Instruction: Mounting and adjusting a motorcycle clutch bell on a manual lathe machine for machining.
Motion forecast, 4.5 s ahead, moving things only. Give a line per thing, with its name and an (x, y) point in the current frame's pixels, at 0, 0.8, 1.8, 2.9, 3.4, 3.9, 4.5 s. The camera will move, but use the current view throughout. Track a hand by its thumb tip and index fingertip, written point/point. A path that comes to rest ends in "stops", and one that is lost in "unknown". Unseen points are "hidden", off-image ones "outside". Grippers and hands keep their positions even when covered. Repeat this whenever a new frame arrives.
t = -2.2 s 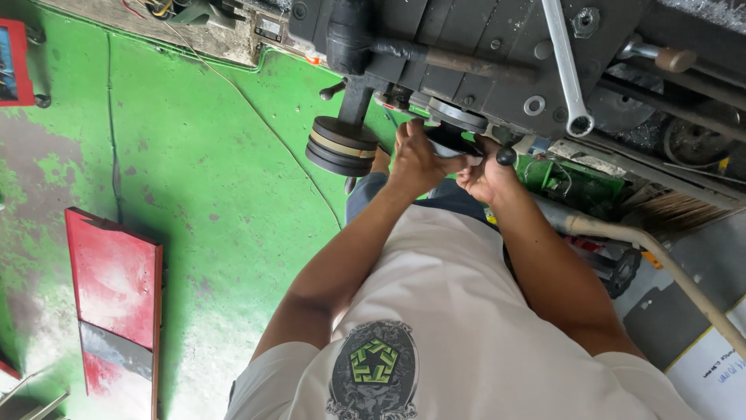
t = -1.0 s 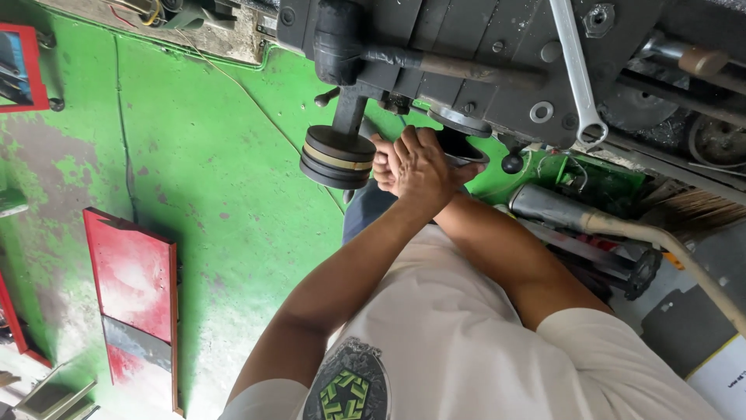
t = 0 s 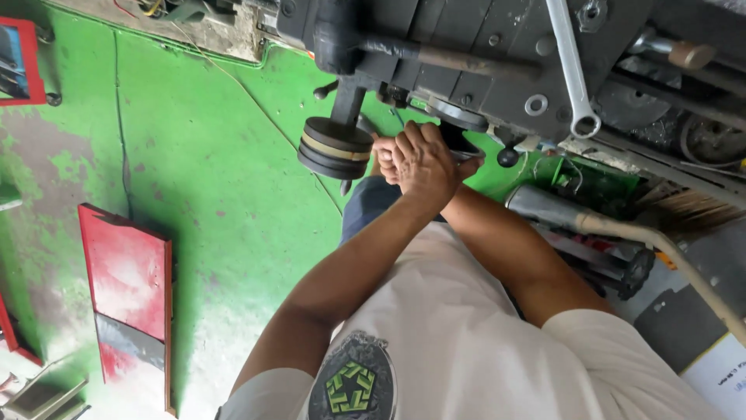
left hand: (441, 149)/(437, 140) (461, 171)/(423, 125) (267, 114)/(274, 111) (328, 169)/(272, 107) (328, 167)/(277, 104) (330, 163)/(275, 101) (340, 165)/(280, 103)
right hand: (474, 160)/(468, 169) (476, 137)/(478, 149) (477, 144)/(468, 153) (482, 141)/(478, 157) (479, 141)/(480, 156) (477, 142)/(479, 154) (479, 145)/(480, 148)

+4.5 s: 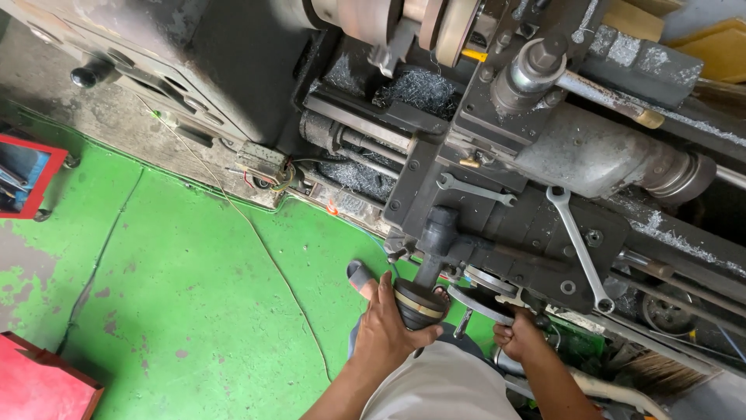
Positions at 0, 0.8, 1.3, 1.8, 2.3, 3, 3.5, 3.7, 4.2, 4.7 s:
left hand: (440, 329)/(385, 273) (440, 328)/(385, 273) (441, 329)/(386, 273) (443, 331)/(388, 273) (390, 301)/(428, 298) (513, 359)/(481, 316) (519, 331)/(468, 296) (516, 331)/(465, 295) (513, 331)/(466, 297) (517, 377)/(484, 332)
right hand: (507, 311)/(509, 314) (504, 311)/(507, 315) (505, 306)/(499, 299) (507, 311)/(502, 305) (502, 309)/(498, 306) (500, 303)/(502, 318) (499, 307)/(502, 316) (498, 307)/(502, 315) (505, 309)/(510, 317) (500, 308)/(500, 316)

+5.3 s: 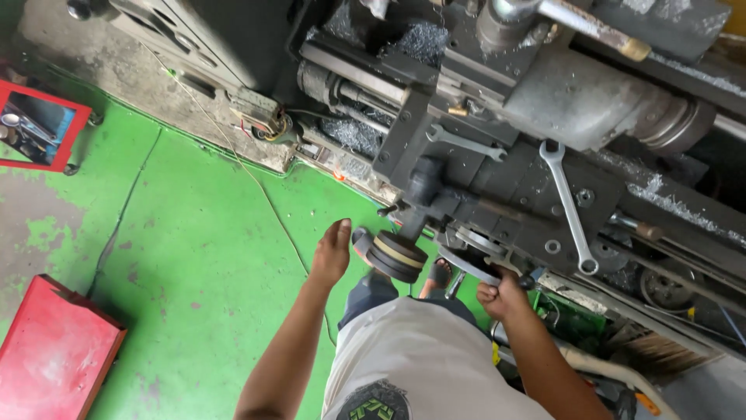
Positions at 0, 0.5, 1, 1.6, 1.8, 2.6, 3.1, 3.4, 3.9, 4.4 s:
left hand: (348, 221)/(345, 221) (418, 276)/(378, 223) (416, 273)/(371, 223) (418, 273)/(371, 222) (422, 278)/(370, 223) (419, 276)/(371, 222) (421, 276)/(371, 222) (421, 277)/(370, 222) (420, 276)/(371, 223) (376, 254)/(393, 232)

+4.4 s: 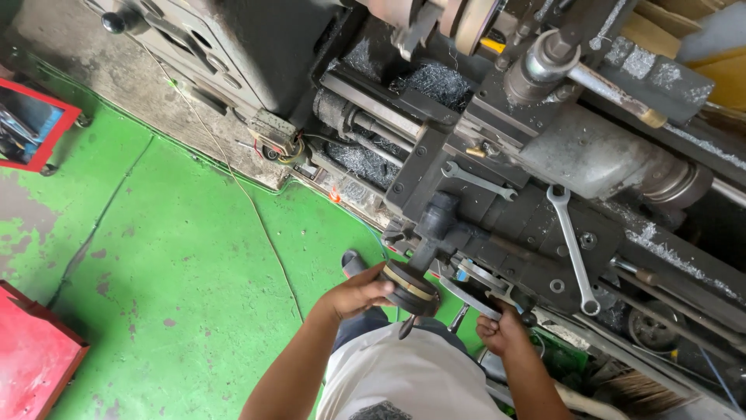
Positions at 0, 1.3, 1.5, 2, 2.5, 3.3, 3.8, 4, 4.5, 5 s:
left hand: (389, 287)/(401, 263) (500, 328)/(455, 279) (502, 327)/(457, 287) (485, 324)/(461, 290) (491, 323)/(458, 287) (426, 312)/(398, 263) (436, 326)/(383, 265) (430, 314)/(387, 262) (430, 313)/(383, 261) (431, 311)/(383, 257)

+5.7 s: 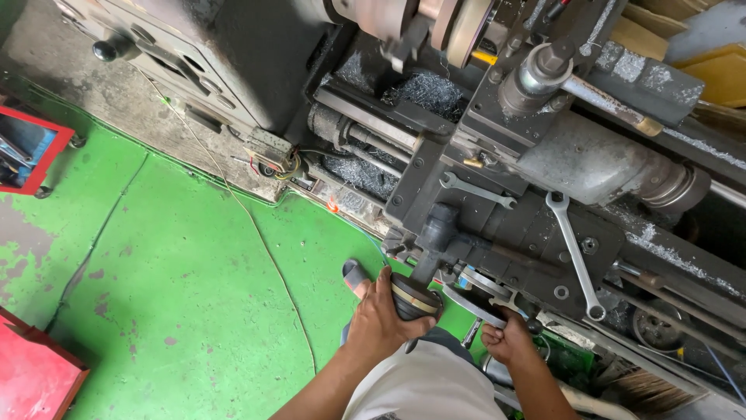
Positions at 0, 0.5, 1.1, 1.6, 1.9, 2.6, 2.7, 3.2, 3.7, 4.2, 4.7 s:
left hand: (434, 319)/(387, 267) (433, 318)/(388, 269) (434, 320)/(387, 268) (431, 323)/(388, 266) (389, 298)/(412, 280) (468, 357)/(418, 295) (517, 402)/(488, 329) (505, 328)/(459, 291) (496, 328)/(461, 293) (500, 327)/(457, 294) (501, 331)/(458, 298)
right hand: (497, 312)/(496, 313) (496, 310)/(494, 309) (495, 309)/(497, 312) (499, 313)/(494, 308) (493, 309)/(493, 307) (493, 306)/(494, 320) (494, 305)/(497, 318) (492, 309)/(496, 317) (491, 307)/(498, 318) (510, 321)/(508, 330) (471, 337)/(513, 307)

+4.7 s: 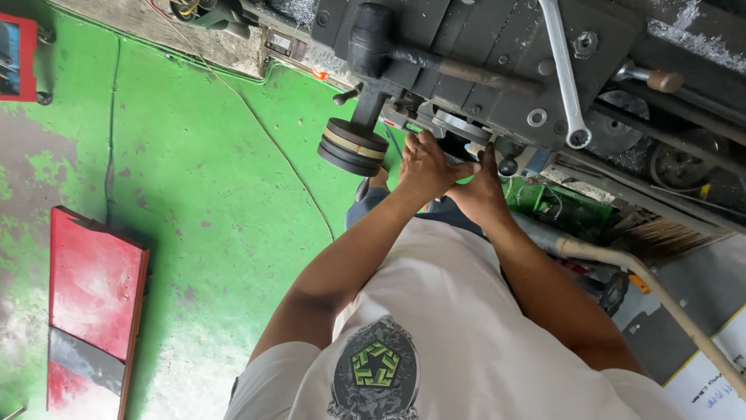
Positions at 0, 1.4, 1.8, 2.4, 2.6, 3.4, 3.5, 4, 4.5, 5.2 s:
black cross-slide handwheel with tan band: (353, 147) (353, 147) (366, 144) (374, 142) stops
silver carriage handwheel: (455, 153) hidden (474, 139) (441, 148) (443, 144) (447, 142) stops
left hand: (476, 175)/(429, 143) (294, 143)/(317, 144) (379, 187)/(325, 138) (388, 166)/(331, 112) (387, 166)/(332, 111) (390, 166)/(332, 108) stops

